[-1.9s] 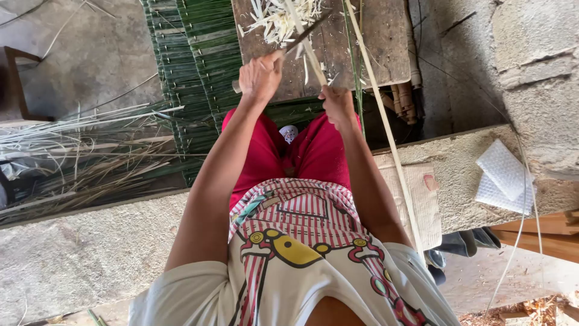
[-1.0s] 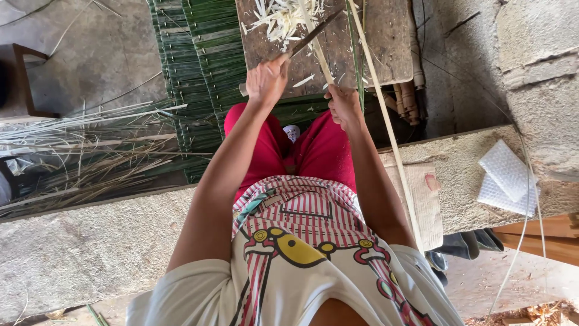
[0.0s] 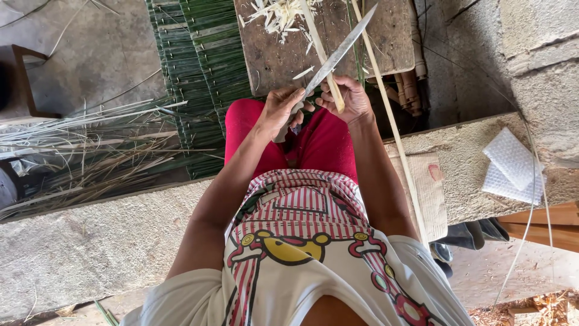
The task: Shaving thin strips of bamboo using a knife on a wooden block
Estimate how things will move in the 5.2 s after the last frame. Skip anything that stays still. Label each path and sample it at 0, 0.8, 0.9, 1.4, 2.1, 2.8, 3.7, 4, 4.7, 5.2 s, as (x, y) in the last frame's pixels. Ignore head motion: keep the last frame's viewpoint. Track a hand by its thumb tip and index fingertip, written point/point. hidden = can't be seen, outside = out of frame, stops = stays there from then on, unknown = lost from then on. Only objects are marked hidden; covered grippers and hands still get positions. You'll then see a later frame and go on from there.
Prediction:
long knife: (322, 74) (319, 72) (318, 72) (319, 71) (315, 68) (324, 70) (328, 71) (331, 74) (297, 38) (292, 28)
pale bamboo strip: (322, 56) (317, 59) (316, 59) (311, 57) (310, 58) (313, 57) (316, 55) (315, 52) (323, 56) (328, 55)
left hand: (306, 90)/(309, 97) (334, 101)/(305, 101) (335, 105)/(308, 102) (332, 114)/(309, 86) (328, 112)/(307, 72) (329, 104)/(317, 95) (335, 99)/(332, 104) (334, 103)/(321, 106) (302, 45)/(290, 71) (315, 41)/(302, 36)
right hand: (334, 77)/(325, 79) (331, 82)/(322, 79) (338, 73)/(317, 70) (341, 67)/(317, 56) (313, 66)/(301, 59) (319, 63)/(303, 60) (323, 61)/(308, 60) (325, 57)/(307, 56) (334, 66)/(318, 66) (341, 62)/(322, 59)

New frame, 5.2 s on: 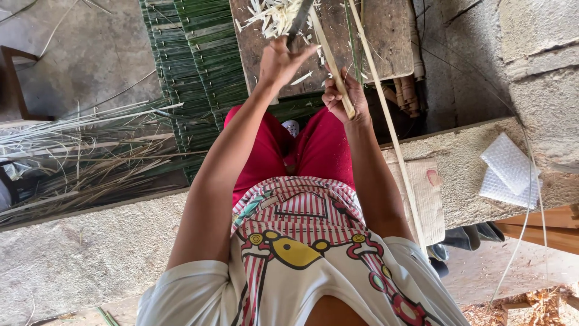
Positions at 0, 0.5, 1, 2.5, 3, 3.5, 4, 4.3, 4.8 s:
long knife: (294, 33) (326, 64) (325, 70) (340, 82) (332, 78) (338, 87) (336, 90) (304, 45) (328, 61)
pale bamboo strip: (330, 60) (322, 59) (320, 61) (324, 61) (319, 56) (319, 51) (321, 53) (326, 56) (320, 59)
left hand: (317, 46)/(304, 40) (336, 100)/(312, 95) (334, 103)/(318, 85) (336, 111)/(328, 106) (343, 123)/(317, 103) (340, 115)/(318, 114) (330, 104)/(327, 116) (297, 40)/(292, 75) (338, 97)/(317, 78)
right hand: (344, 67)/(324, 64) (329, 60)/(319, 66) (325, 65)/(307, 58) (330, 57)/(317, 65) (325, 54)/(312, 60) (327, 52)/(313, 56) (328, 52)/(317, 56) (335, 56)/(319, 63) (327, 61)/(314, 61)

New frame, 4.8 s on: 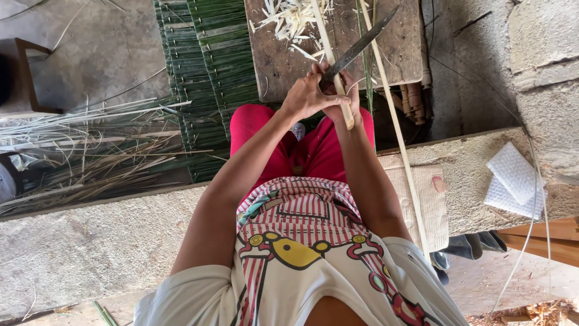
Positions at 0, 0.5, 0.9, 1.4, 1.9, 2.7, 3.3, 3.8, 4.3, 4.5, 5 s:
long knife: (339, 65) (335, 69) (337, 70) (353, 85) (330, 62) (179, 15) (256, 12) (321, 62) (326, 75) (327, 74) (332, 76)
pale bamboo strip: (332, 63) (333, 65) (331, 58) (332, 48) (331, 46) (324, 47) (317, 46) (317, 40) (311, 42) stops
left hand: (348, 101)/(327, 82) (348, 101)/(333, 75) (353, 102)/(332, 93) (347, 97)/(330, 110) (320, 68)/(311, 100) (148, 2)/(199, 32) (254, 17)/(262, 56) (333, 94)/(312, 100) (329, 84)/(314, 106) (326, 81)/(316, 106) (324, 85)/(318, 105)
right hand: (338, 65)/(325, 65) (339, 68)/(318, 60) (338, 69)/(325, 63) (341, 66)/(329, 62) (340, 65)/(333, 68) (330, 71)/(318, 74) (331, 69)/(311, 76) (332, 68)/(320, 67) (326, 67)/(313, 63) (328, 67)/(316, 63) (325, 66)/(311, 65)

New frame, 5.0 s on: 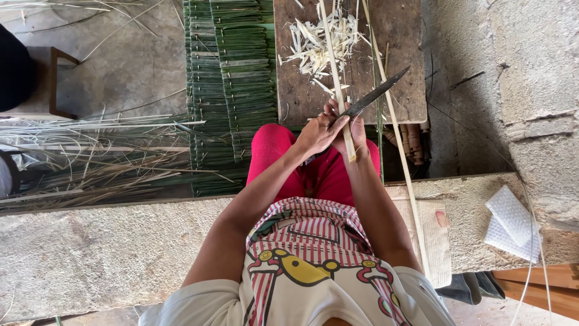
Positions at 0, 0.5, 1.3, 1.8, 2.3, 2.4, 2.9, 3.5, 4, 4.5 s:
long knife: (354, 110) (361, 119) (300, 75) (312, 81) (305, 85) (307, 88) (329, 113) (302, 81) (321, 92) (326, 89)
pale bamboo strip: (337, 81) (340, 77) (331, 78) (333, 81) (335, 83) (335, 83) (351, 94) (366, 108) (375, 122) (383, 133)
left hand: (347, 117)/(337, 135) (352, 122)/(348, 136) (303, 84)/(301, 91) (298, 94)/(298, 84) (297, 94)/(295, 88) (297, 96)/(298, 91) (324, 118)/(318, 107) (302, 88)/(292, 92) (323, 96)/(318, 86) (323, 94)/(318, 85)
right hand: (345, 102)/(333, 99) (350, 101)/(335, 98) (338, 104)/(325, 105) (337, 107)/(328, 112) (340, 111)/(333, 117) (340, 112)/(333, 118) (361, 131)/(354, 136) (384, 153)/(377, 161) (396, 181)/(388, 191) (409, 208)/(399, 211)

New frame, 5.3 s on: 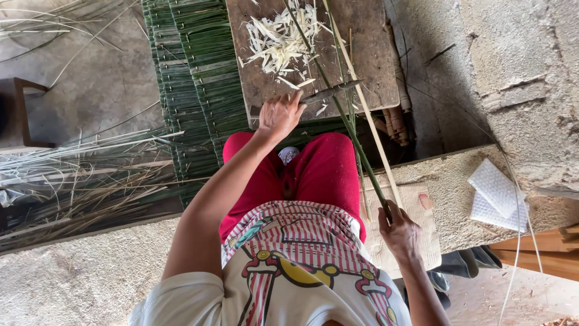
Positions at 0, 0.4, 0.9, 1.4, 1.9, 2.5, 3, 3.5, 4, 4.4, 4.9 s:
long knife: (308, 100) (265, 77) (277, 84) (275, 98) (316, 104) (320, 112) (341, 122) (343, 109) (319, 59) (309, 57) (296, 55)
pale bamboo strip: (345, 120) (344, 120) (346, 137) (343, 140) (341, 162) (337, 167) (343, 148) (347, 150) (350, 154) (350, 162) (345, 166)
left hand: (303, 108)/(300, 94) (262, 88)/(257, 85) (279, 103)/(272, 100) (273, 107)/(264, 104) (322, 123)/(323, 126) (329, 131)/(327, 137) (349, 142)/(345, 147) (348, 130)/(344, 138) (335, 76)/(329, 75) (324, 72)/(324, 72) (309, 67)/(312, 63)
right hand: (378, 209)/(383, 203) (377, 212)/(381, 206) (382, 215)/(377, 231) (385, 221)/(371, 219) (385, 262)/(375, 261) (397, 300)/(382, 298) (386, 161)/(376, 158) (351, 194)/(348, 188) (376, 237)/(373, 236) (390, 270)/(393, 271) (404, 302)/(405, 297)

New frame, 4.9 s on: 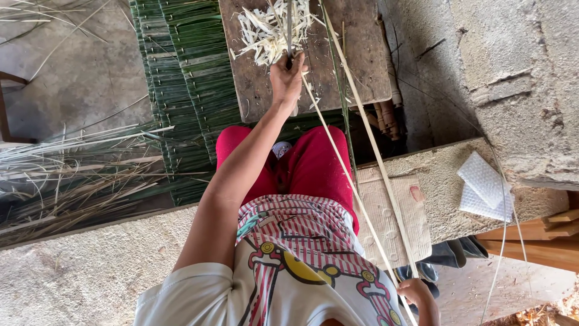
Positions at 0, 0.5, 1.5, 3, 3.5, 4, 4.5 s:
long knife: (289, 45) (317, 69) (295, 74) (306, 64) (311, 66) (343, 77) (330, 78)
pale bamboo strip: (339, 158) (338, 150) (323, 137) (323, 134) (329, 127) (349, 127) (334, 131)
left hand: (303, 57)/(306, 53) (325, 86)/(329, 87) (311, 88)/(308, 101) (314, 90)/(316, 92) (321, 92)/(321, 94) (339, 107)/(340, 110) (327, 110)/(328, 109)
right hand: (397, 292)/(398, 287) (397, 282)/(402, 282) (314, 109)/(309, 113) unknown

